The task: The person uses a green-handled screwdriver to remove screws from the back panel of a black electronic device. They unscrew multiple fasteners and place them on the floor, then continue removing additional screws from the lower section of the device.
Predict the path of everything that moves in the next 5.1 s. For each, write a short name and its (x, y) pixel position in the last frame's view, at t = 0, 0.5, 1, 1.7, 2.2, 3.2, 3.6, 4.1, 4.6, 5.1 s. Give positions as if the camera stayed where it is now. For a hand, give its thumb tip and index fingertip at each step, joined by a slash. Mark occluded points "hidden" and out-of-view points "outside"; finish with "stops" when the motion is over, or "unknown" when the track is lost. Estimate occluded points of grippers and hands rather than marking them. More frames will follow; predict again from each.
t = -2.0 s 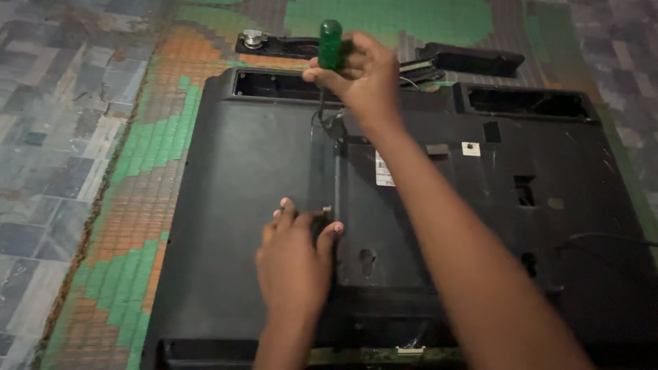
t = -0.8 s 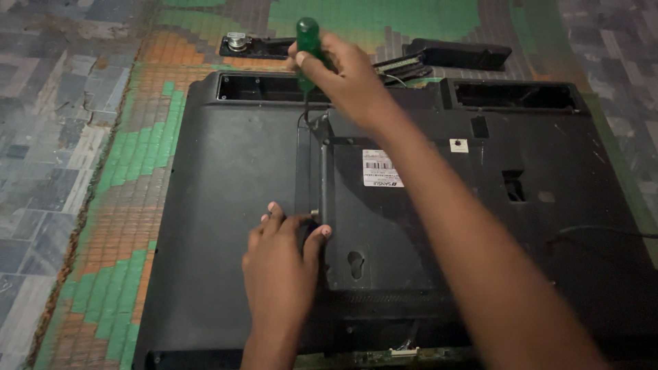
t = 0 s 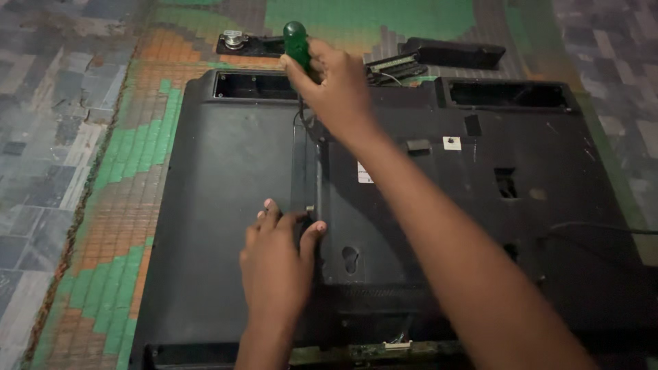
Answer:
green-handled screwdriver: (299, 70) (303, 73) (302, 72) (301, 76) (302, 80) (317, 70) (305, 69) (305, 77) stops
right hand: (285, 63)/(296, 61) (280, 59)/(290, 52) (279, 66)/(295, 53) (281, 76)/(291, 52) (280, 76)/(295, 50) (305, 42)/(311, 35) (302, 63)/(293, 41) (299, 77)/(295, 51) (298, 72)/(295, 50) (290, 72)/(297, 52)

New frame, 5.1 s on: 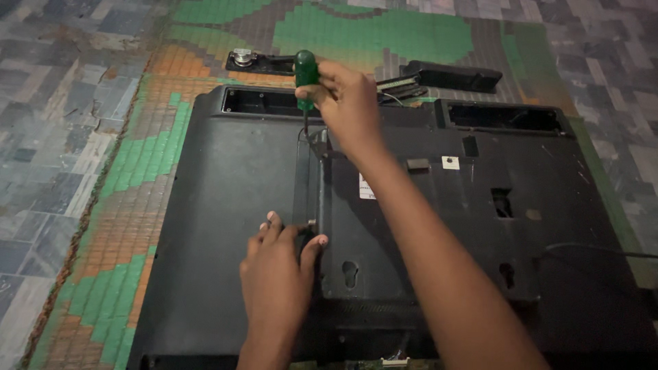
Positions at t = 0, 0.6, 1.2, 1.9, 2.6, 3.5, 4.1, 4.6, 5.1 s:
right hand: (295, 88)/(302, 70) (299, 74)/(320, 52) (275, 79)/(282, 69) (296, 85)/(294, 79) (265, 76)/(287, 84) (318, 56)/(296, 62) (305, 59)/(314, 60) (280, 66)/(301, 76) (297, 67)/(286, 65)

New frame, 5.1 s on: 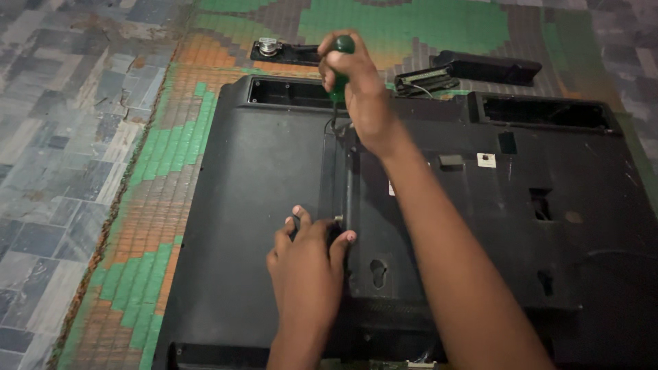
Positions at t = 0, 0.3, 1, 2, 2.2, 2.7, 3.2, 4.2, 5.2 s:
green-handled screwdriver: (338, 82) (328, 81) (344, 81) (349, 85) (352, 82) (366, 86) (343, 73) (340, 71) (350, 76)
right hand: (339, 58)/(325, 56) (328, 50)/(300, 55) (319, 77)/(341, 58) (352, 69)/(336, 69) (352, 61)/(338, 66) (356, 71)/(361, 68) (320, 55)/(337, 56) (315, 50)/(345, 52) (311, 50)/(341, 66)

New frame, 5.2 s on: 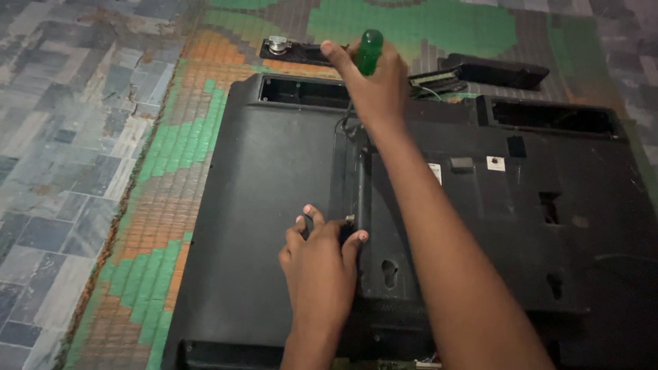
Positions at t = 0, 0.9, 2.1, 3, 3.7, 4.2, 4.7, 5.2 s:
green-handled screwdriver: (361, 75) (356, 81) (377, 88) (368, 87) (350, 86) (348, 85) (345, 82) (361, 78)
right hand: (323, 48)/(352, 64) (347, 65)/(341, 67) (359, 72)/(401, 74) (351, 49)/(354, 64) (339, 81)/(335, 72) (334, 77)/(341, 66) (320, 73)/(354, 65) (340, 52)/(380, 74)

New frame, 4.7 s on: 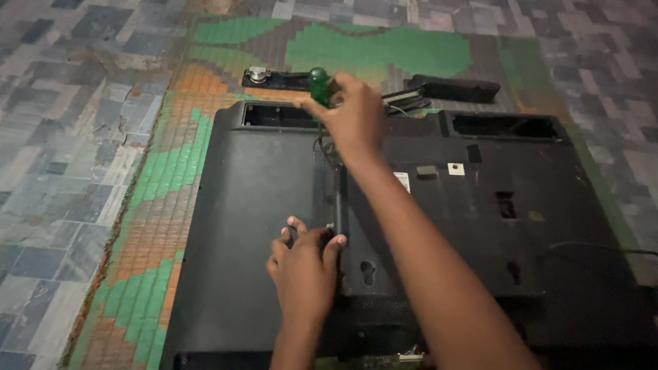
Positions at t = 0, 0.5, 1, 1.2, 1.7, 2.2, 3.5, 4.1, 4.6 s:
green-handled screwdriver: (320, 107) (333, 103) (452, 122) (509, 155) (582, 254) (555, 271) (590, 247) (584, 253) (577, 255)
left hand: (342, 238)/(327, 227) (341, 238)/(325, 227) (337, 234)/(322, 224) (336, 232)/(321, 223) (362, 258)/(312, 221) (371, 308)/(315, 223) (370, 301)/(318, 222) (372, 302)/(315, 220) (376, 295)/(349, 207)
right hand: (297, 101)/(326, 93) (313, 82)/(350, 98) (473, 79)/(455, 98) (528, 105)/(508, 123) (539, 256)/(562, 251) (508, 284)/(535, 267) (576, 248)/(574, 259) (569, 256)/(592, 253) (560, 259)/(587, 250)

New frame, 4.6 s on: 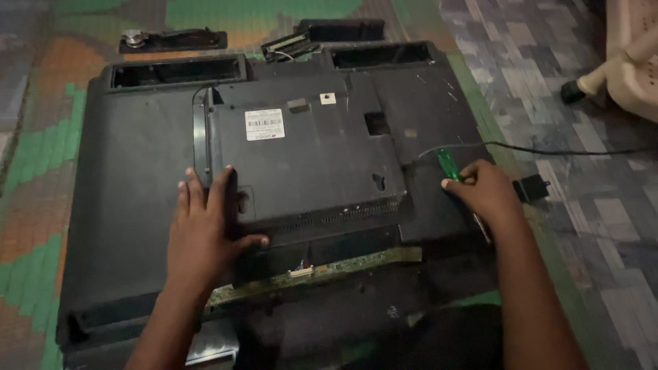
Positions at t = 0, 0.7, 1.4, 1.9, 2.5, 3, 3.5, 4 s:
green-handled screwdriver: (459, 183) (460, 184) (456, 185) (450, 175) stops
long black plastic cover strip: (306, 312) (306, 315) (298, 285) (301, 276) (300, 274) (298, 274) (294, 273) (301, 273)
left hand: (266, 243)/(226, 162) (338, 343)/(347, 317) (310, 296)/(334, 256) (311, 263)/(329, 234) (319, 259)/(338, 235) (347, 289)/(355, 236) (345, 281)/(357, 239) (344, 279)/(359, 241)
right hand: (445, 188)/(468, 178) (442, 189)/(466, 175) (447, 186)/(471, 176) (443, 184)/(463, 171) (432, 221)/(444, 207) (442, 202)/(465, 178) (457, 183)/(462, 176) (451, 182)/(460, 175)

